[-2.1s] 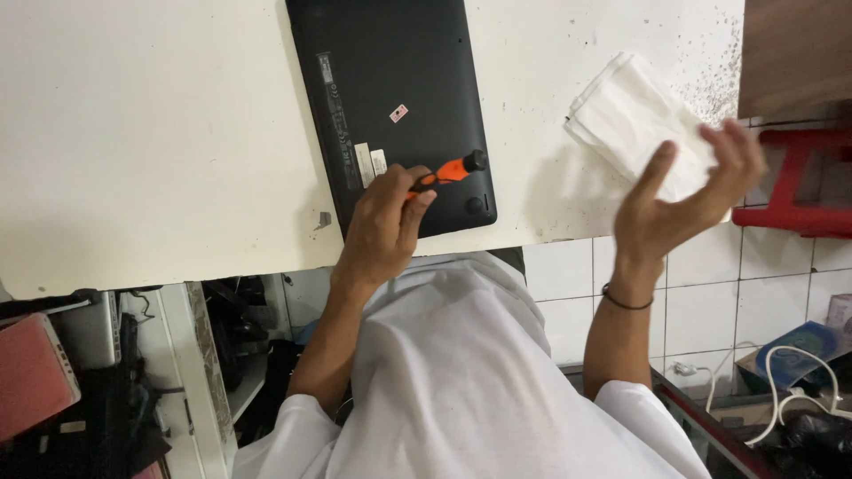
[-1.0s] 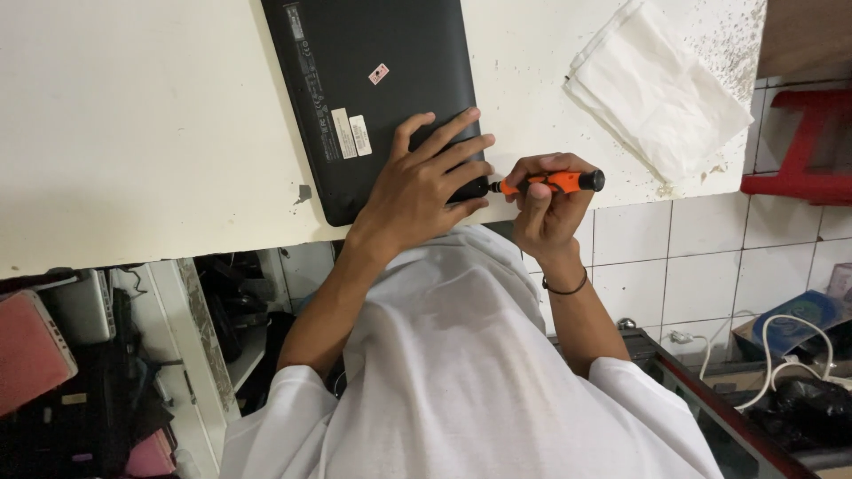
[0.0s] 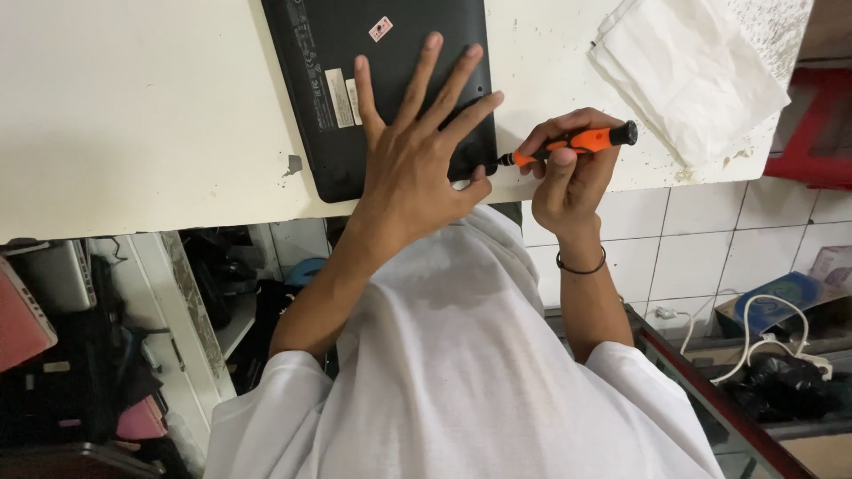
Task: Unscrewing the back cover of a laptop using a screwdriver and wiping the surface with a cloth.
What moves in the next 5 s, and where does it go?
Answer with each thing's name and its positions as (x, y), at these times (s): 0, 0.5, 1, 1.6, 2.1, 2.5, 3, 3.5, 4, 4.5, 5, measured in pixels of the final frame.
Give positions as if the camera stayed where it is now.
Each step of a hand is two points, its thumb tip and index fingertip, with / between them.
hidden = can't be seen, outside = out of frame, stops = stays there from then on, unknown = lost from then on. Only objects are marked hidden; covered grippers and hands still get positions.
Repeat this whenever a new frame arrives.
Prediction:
orange and black screwdriver: (567, 144) (571, 137) (567, 151) (522, 160) (519, 172) (506, 191) (518, 183) (499, 159) (489, 159) (511, 157) (517, 161)
black laptop: (379, 67) (387, 56) (382, 49) (379, 64) (372, 66) stops
left hand: (482, 165)/(503, 98) (485, 167)/(466, 54) (486, 167)/(467, 58) (493, 166)/(465, 64) (486, 166)/(462, 64) (491, 149)/(464, 64) (480, 157)/(463, 60) stops
right hand: (568, 151)/(563, 129) (575, 140)/(568, 123) (564, 162)/(562, 133) (501, 156)/(528, 143) (517, 163)/(555, 157) (505, 181)/(503, 161) (550, 186)/(526, 171) (587, 154)/(571, 177) (574, 150)/(563, 168) (546, 173)/(569, 170) (548, 172)/(575, 171)

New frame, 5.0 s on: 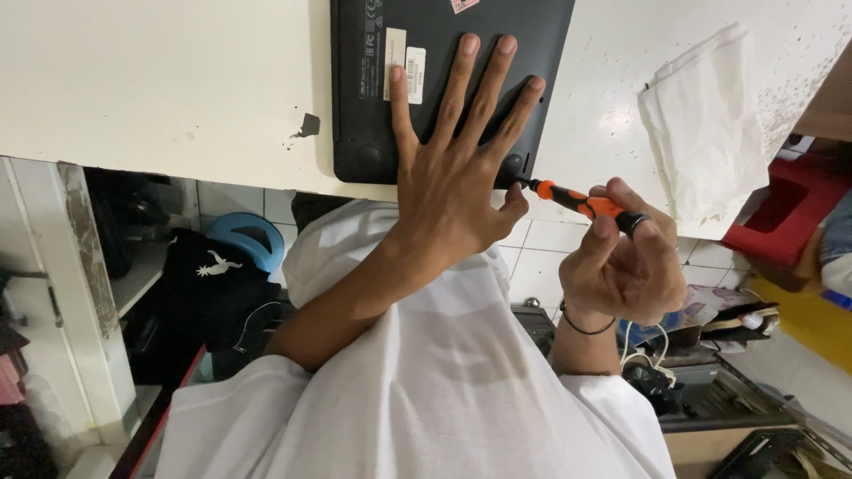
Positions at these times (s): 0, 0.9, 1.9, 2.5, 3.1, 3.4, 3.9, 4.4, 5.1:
orange and black screwdriver: (583, 204) (576, 210) (561, 226) (583, 206) (554, 217) (596, 234) (591, 210) (587, 210) (587, 220)
black laptop: (449, 53) (450, 49) (474, 17) (470, 31) (469, 34) (469, 36) (464, 40) (449, 50) (449, 51)
left hand: (513, 180)/(544, 75) (516, 178)/(541, 76) (566, 207)/(553, 83) (559, 186)/(551, 83) (566, 197)/(551, 83) (558, 188)/(554, 85) (549, 184)/(552, 87) (523, 190)/(544, 83) (536, 177)/(544, 78)
right hand: (610, 222)/(652, 234) (586, 229)/(623, 236) (531, 210)/(574, 234) (567, 221)/(603, 216) (543, 199)/(579, 232) (550, 247)/(629, 254) (573, 203)/(637, 223) (596, 223)/(634, 230) (606, 247)/(619, 228)

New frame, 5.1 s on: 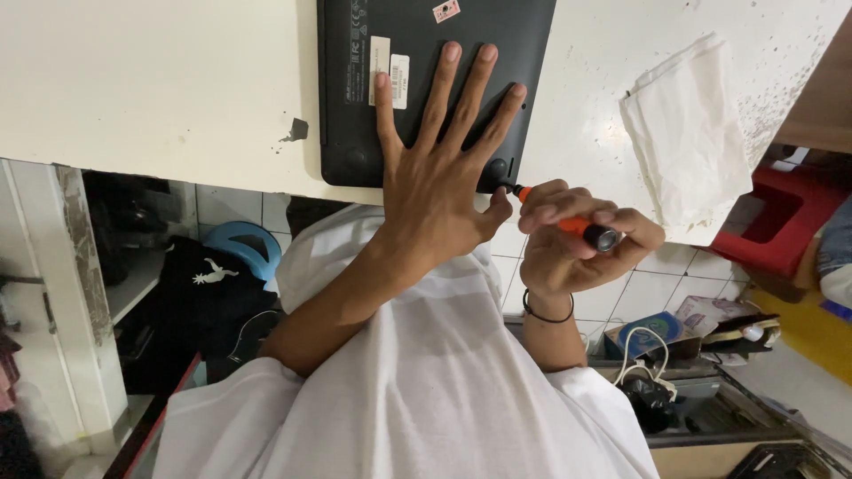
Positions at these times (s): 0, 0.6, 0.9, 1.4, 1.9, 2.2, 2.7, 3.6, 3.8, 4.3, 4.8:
orange and black screwdriver: (567, 218) (585, 209) (577, 211) (552, 205) (537, 202) hidden hidden hidden hidden hidden hidden
black laptop: (434, 57) (434, 57) (434, 57) (439, 51) (447, 36) (450, 35) (450, 43) (443, 66) stops
left hand: (520, 178)/(526, 83) (512, 182)/(526, 83) (524, 176)/(524, 84) (506, 187)/(530, 82) (518, 187)/(534, 89) (519, 189)/(533, 91) (518, 192)/(532, 92) (523, 196)/(528, 97) (532, 191)/(525, 95) (506, 187)/(525, 97) (508, 186)/(526, 100)
right hand: (586, 244)/(599, 226) (629, 219)/(610, 208) (628, 216)/(610, 209) (547, 207)/(591, 235) (571, 202)/(568, 232) (530, 187)/(564, 199) (519, 192)/(575, 223) (511, 216)/(559, 166) (579, 215)/(546, 224) (596, 207)/(578, 227) (530, 189)/(567, 235)

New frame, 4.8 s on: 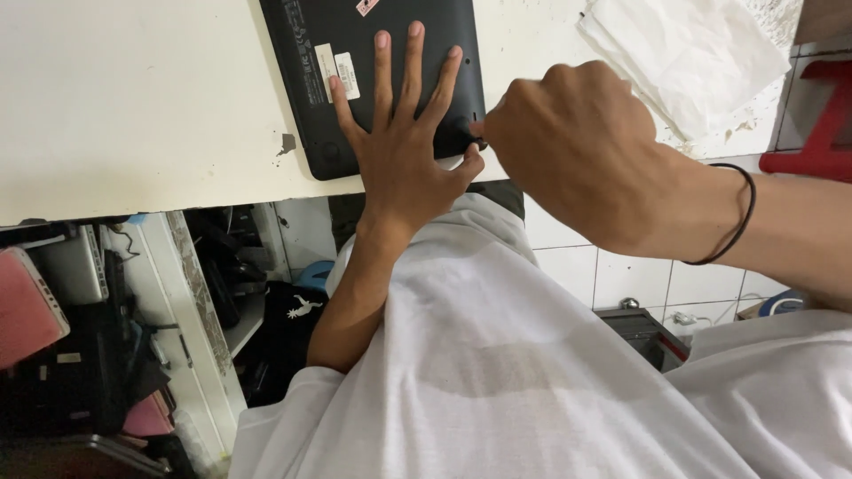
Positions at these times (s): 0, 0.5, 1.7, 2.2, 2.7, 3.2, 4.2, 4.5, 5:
orange and black screwdriver: hidden hidden (480, 132) (477, 136) (473, 139) hidden hidden (387, 178) (385, 179)
black laptop: (373, 51) (368, 54) (371, 58) (371, 59) (374, 61) (374, 63) (337, 83) (325, 94) (325, 94)
left hand: (473, 137)/(458, 50) (502, 138)/(456, 49) (470, 141)/(456, 50) (480, 132)/(455, 50) (499, 138)/(458, 50) (490, 132)/(459, 51) (429, 171)/(359, 94) (364, 210)/(258, 209) (385, 189)/(352, 165)
right hand: (490, 131)/(540, 165) (518, 128)/(515, 132) (471, 149)/(532, 114) (510, 123)/(501, 114) (507, 149)/(481, 167) (510, 139)/(495, 152) (420, 170)/(449, 191) (442, 157)/(441, 180) (444, 157)/(440, 195)

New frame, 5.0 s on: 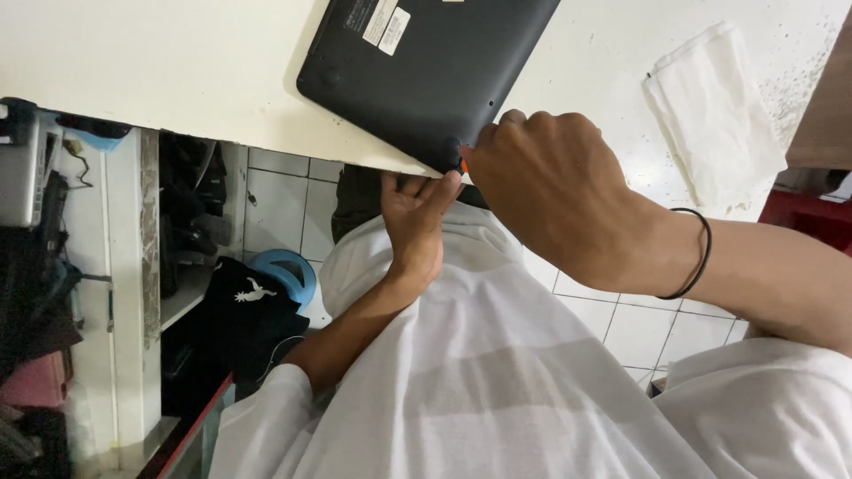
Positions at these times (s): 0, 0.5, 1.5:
black laptop: (429, 60) (429, 60) (418, 92)
left hand: (452, 175)/(417, 145) (453, 183)/(361, 176) (486, 193)/(480, 85)
right hand: (529, 157)/(516, 191) (554, 162)/(525, 202) (515, 177)/(438, 195)

